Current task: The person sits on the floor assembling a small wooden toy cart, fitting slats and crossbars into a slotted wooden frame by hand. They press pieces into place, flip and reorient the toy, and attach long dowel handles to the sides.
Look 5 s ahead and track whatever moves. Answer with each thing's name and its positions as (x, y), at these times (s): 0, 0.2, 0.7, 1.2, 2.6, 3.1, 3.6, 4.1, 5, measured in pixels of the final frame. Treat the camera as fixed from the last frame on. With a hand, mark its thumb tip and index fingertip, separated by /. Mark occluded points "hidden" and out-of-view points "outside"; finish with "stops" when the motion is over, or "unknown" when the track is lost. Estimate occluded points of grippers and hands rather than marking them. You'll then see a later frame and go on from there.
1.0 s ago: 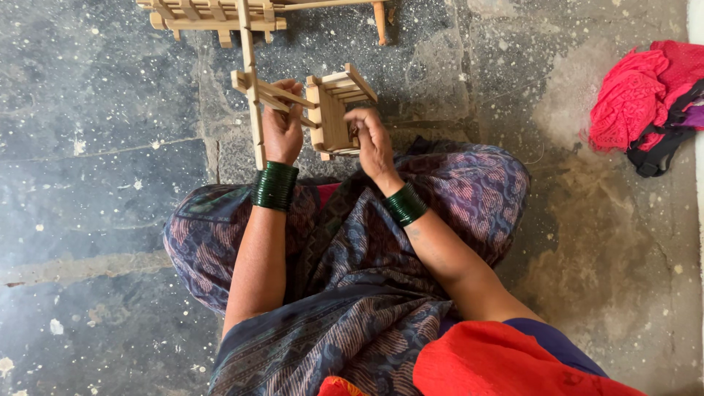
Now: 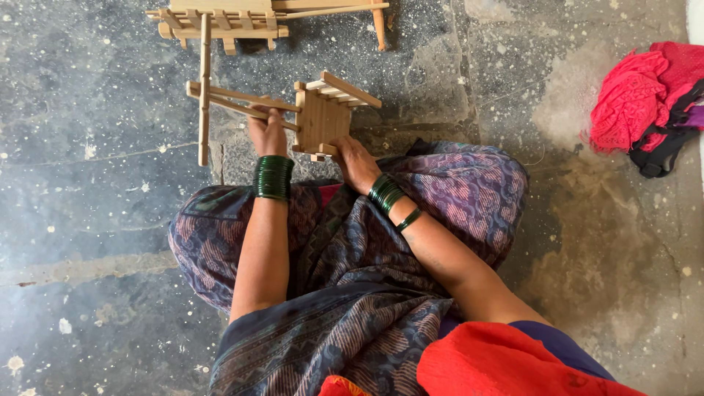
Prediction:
small wooden toy cart with slatted sides and yoke: (319, 119) (324, 116) (336, 119) (336, 120) (341, 126) (333, 123) (334, 124) (333, 120) (333, 116)
left hand: (276, 104)/(268, 91) (294, 109)/(283, 95) (314, 118)/(304, 109) (320, 130)/(323, 132) (361, 160)/(353, 149) (353, 151)/(348, 146) (363, 155)/(352, 152) (351, 137)/(350, 131) (336, 125)/(334, 126)
right hand: (338, 153)/(333, 144) (351, 153)/(337, 138) (345, 151)/(333, 146) (323, 153)/(333, 139) (369, 115)/(360, 116) (379, 101)/(368, 102) (383, 86)/(368, 91) (361, 111)/(359, 108) (348, 125)/(343, 121)

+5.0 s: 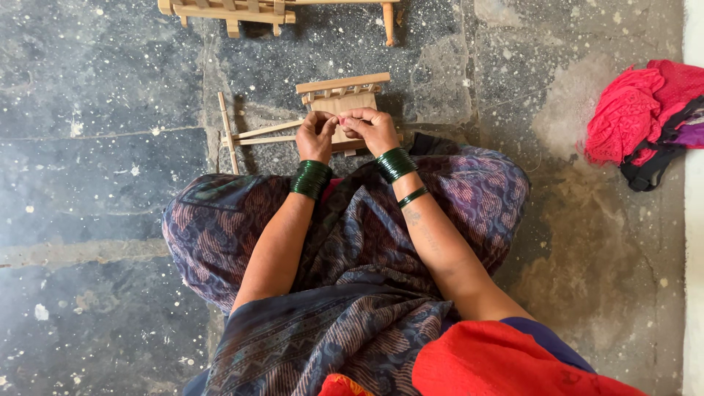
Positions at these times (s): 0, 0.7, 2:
left hand: (335, 118)/(333, 119) (341, 119)/(341, 111) (338, 132)/(337, 102)

